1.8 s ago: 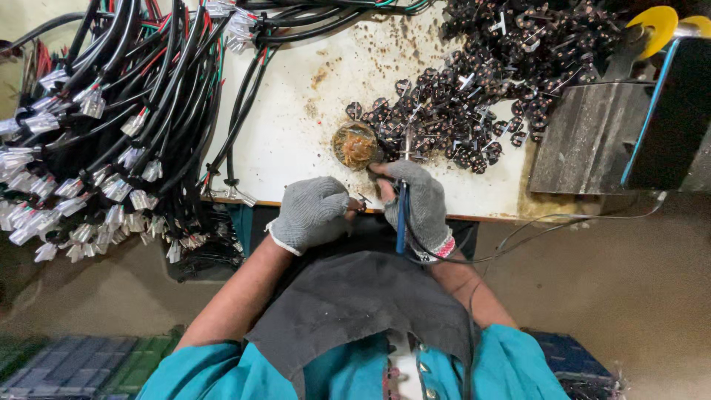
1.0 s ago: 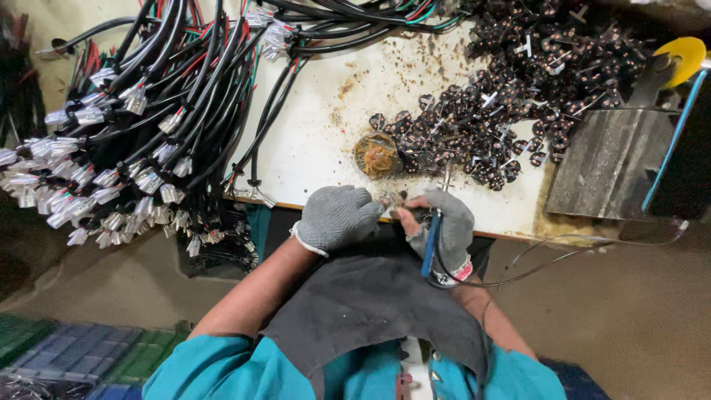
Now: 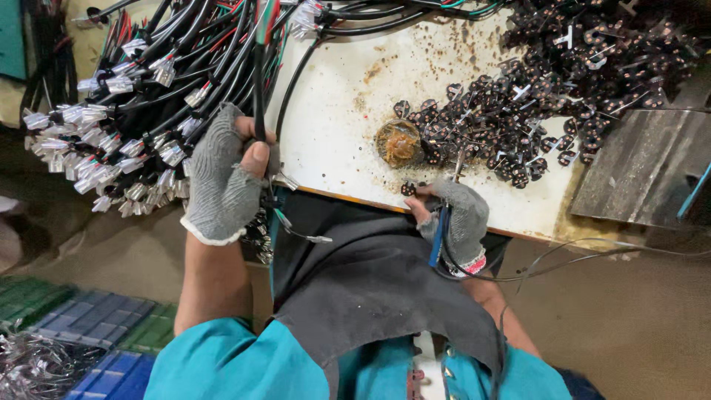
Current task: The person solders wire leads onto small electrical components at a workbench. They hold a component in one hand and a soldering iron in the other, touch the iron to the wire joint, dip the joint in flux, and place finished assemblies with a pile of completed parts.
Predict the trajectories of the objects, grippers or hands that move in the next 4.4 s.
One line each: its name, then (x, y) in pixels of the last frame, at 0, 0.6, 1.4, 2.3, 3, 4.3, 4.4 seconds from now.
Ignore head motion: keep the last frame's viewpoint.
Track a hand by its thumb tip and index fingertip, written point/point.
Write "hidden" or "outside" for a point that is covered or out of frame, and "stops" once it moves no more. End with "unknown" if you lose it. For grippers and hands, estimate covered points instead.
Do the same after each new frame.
blue-handled soldering iron: (446, 218) (463, 244) (458, 240) (474, 238) (474, 242) (467, 227) (469, 230)
black cable with colored leads: (260, 124) (328, 170) (331, 173) (387, 225) (401, 213) (395, 205) (396, 205)
left hand: (265, 146)/(265, 141) (379, 195)/(362, 182) (373, 202)/(366, 192) (378, 247)/(388, 219) (405, 215)/(400, 209) stops
right hand: (406, 201)/(427, 190) (422, 226)/(443, 222) (417, 228)/(430, 218) (438, 213)/(441, 212) (429, 223)/(436, 222) (419, 220)/(429, 209) (422, 213)/(429, 212)

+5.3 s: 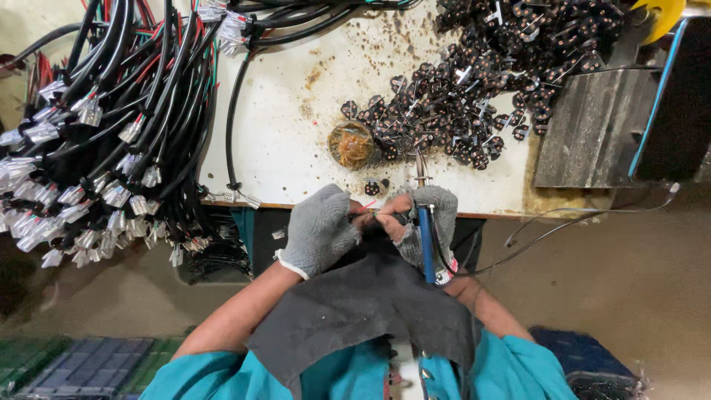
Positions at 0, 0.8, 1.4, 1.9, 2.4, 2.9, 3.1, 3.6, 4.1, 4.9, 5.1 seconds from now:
blue-handled soldering iron: (425, 226) (403, 211) (427, 217) (418, 237) (413, 235) (405, 243) (407, 240) (402, 238) (403, 240) (423, 229) (419, 222)
black cable with colored leads: (361, 211) (319, 159) (351, 194) (356, 190) stops
left hand: (366, 215)/(354, 211) (334, 160)/(320, 162) (363, 197)/(351, 195) stops
right hand: (382, 216)/(387, 215) (370, 197)/(386, 188) (389, 218)/(393, 197) (392, 232)/(395, 214) (391, 224)/(389, 216) (387, 227)/(389, 229) (391, 229)/(385, 223) (384, 227)/(392, 236) (393, 233)/(388, 225) (396, 226)/(403, 223) (393, 204)/(394, 202)

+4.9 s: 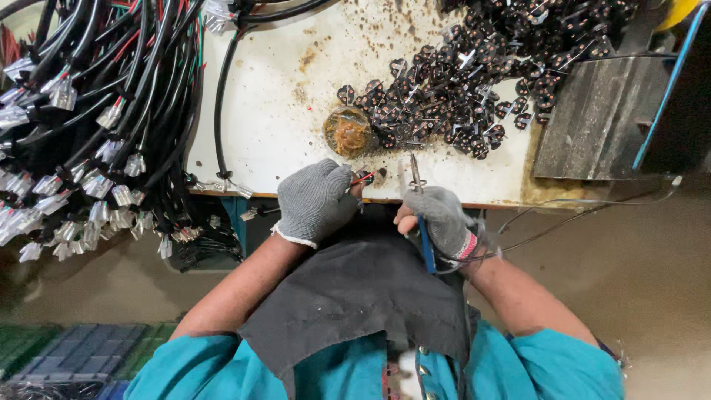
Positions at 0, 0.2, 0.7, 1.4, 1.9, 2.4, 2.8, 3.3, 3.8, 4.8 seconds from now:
blue-handled soldering iron: (423, 222) (419, 215) (401, 198) (398, 205) (404, 203) (405, 220) (414, 218) (425, 217) (417, 201) (413, 206)
black cable with colored leads: (354, 182) (356, 181) (352, 181) (351, 196) (356, 200) (350, 210) (340, 215) (306, 194) (300, 133) (299, 139)
small round black component: (368, 178) (368, 178) (359, 176) (354, 177) (352, 178) (350, 180) (349, 181) (303, 150) (303, 86) (301, 95)
left hand: (361, 187)/(345, 186) (362, 185)/(344, 186) (357, 184)/(343, 184) (355, 201)/(352, 185) (345, 206)/(346, 200) (349, 217)/(354, 211) (355, 227)/(348, 219) (331, 197)/(316, 197) (323, 139)/(309, 138) (326, 140)/(313, 138)
right hand: (396, 219)/(402, 215) (391, 195)/(393, 193) (373, 185)/(372, 177) (362, 190)/(372, 189) (365, 186)/(373, 193) (362, 211)/(377, 211) (369, 218)/(389, 202) (377, 204)/(392, 199) (383, 180)/(389, 177) (380, 184)/(387, 183)

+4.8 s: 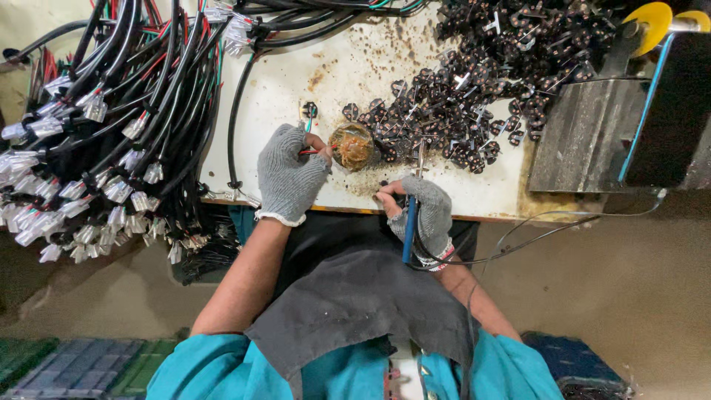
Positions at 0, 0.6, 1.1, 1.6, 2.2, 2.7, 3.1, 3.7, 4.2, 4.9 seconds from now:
blue-handled soldering iron: (412, 213) (412, 226) (413, 218) (406, 215) (404, 217) (403, 218) (414, 232) (404, 238) stops
black cable with colored leads: (307, 150) (332, 228) (353, 234) (358, 199) stops
small round black component: (310, 110) (354, 204) (378, 207) (373, 191) stops
left hand: (331, 151)/(320, 150) (340, 240)/(334, 236) (362, 247)/(355, 237) (367, 203)/(357, 198) (370, 202)/(360, 195) (368, 201)/(360, 197) (367, 195)/(358, 196) stops
right hand: (382, 192)/(388, 191) (370, 220)/(386, 202) (384, 209)/(385, 198) (378, 197)/(386, 186) (374, 206)/(381, 190) (370, 206)/(380, 197) (387, 238)/(391, 204) (390, 227)/(390, 227) (390, 229)/(391, 232) (397, 231)/(389, 226)

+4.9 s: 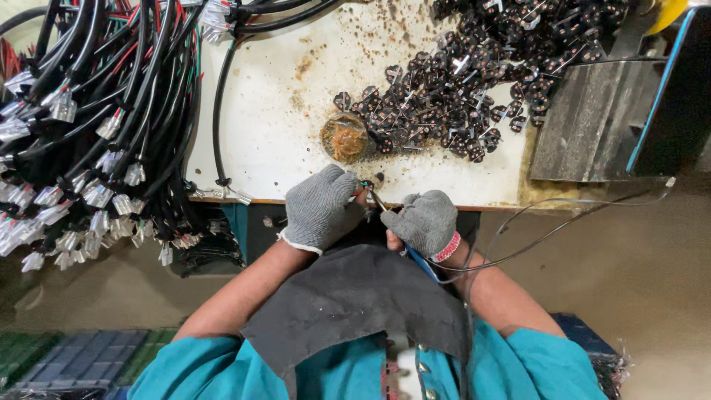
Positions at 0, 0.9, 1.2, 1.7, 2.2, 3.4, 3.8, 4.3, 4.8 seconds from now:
blue-handled soldering iron: (404, 238) (437, 208) (439, 184) (412, 213) (402, 201) (402, 219) (435, 218) (410, 214) (402, 216)
black cable with colored leads: (355, 192) (355, 194) (354, 197) (351, 199) (354, 199) (357, 192) (314, 213) (290, 27) (290, 27)
black cable with colored leads: (218, 108) (218, 108) (218, 108) (218, 108) (218, 108) (218, 108) (218, 108) (218, 108) (251, 121)
small round black component: (367, 184) (366, 188) (365, 190) (362, 191) (364, 192) (365, 188) (369, 212) hidden hidden
small round black component: hidden hidden (418, 151) (386, 188) (378, 184) (392, 172) (392, 172) (388, 181) (374, 187)
left hand: (366, 190)/(351, 195) (365, 193)/(351, 198) (364, 198)/(350, 200) (361, 198)/(347, 200) (363, 197)/(347, 202) (353, 203)/(351, 195) (315, 221)/(315, 209) (310, 135)/(291, 84) (255, 142)/(235, 122)
right hand: (394, 225)/(386, 221) (407, 190)/(420, 169) (416, 155)/(428, 147) (392, 190)/(400, 175) (394, 181)/(392, 166) (378, 203)/(371, 191) (391, 206)/(409, 191) (402, 189)/(393, 177) (373, 199)/(385, 190)

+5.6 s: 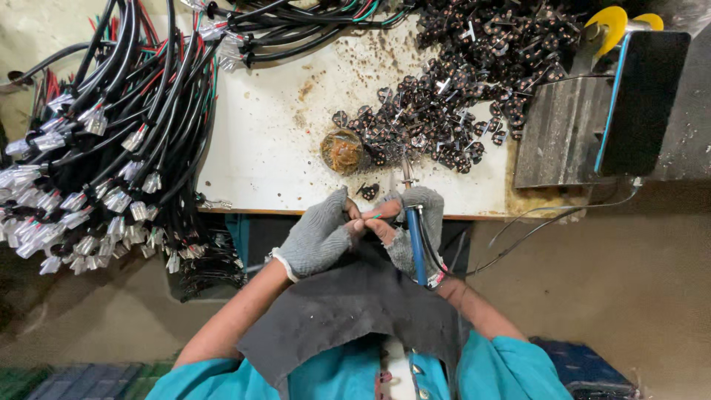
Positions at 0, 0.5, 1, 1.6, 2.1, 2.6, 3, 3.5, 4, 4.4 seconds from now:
blue-handled soldering iron: (413, 228) (417, 216) (418, 216) (420, 210) (414, 215) (411, 209) (401, 214) (403, 214) (414, 231) (413, 233)
black cable with colored leads: (353, 218) (349, 220) (347, 219) (343, 210) (346, 209) (306, 168) (310, 162) (346, 199) (353, 197) (353, 195)
left hand: (361, 230)/(354, 221) (361, 229)/(356, 215) (362, 224)/(355, 217) (357, 215)/(348, 208) (359, 216)/(350, 211) (319, 171)/(309, 172) (326, 163)/(315, 164) (355, 202)/(341, 200) (362, 198)/(354, 194) (362, 197)/(353, 192)
right hand: (371, 218)/(376, 216) (372, 213)/(388, 201) (372, 211)/(380, 199) (373, 211)/(383, 192) (373, 210)/(391, 200) (382, 190)/(389, 184) (374, 198)/(381, 185) (375, 209)/(383, 192) (390, 238)/(396, 209) (393, 226)/(394, 217)

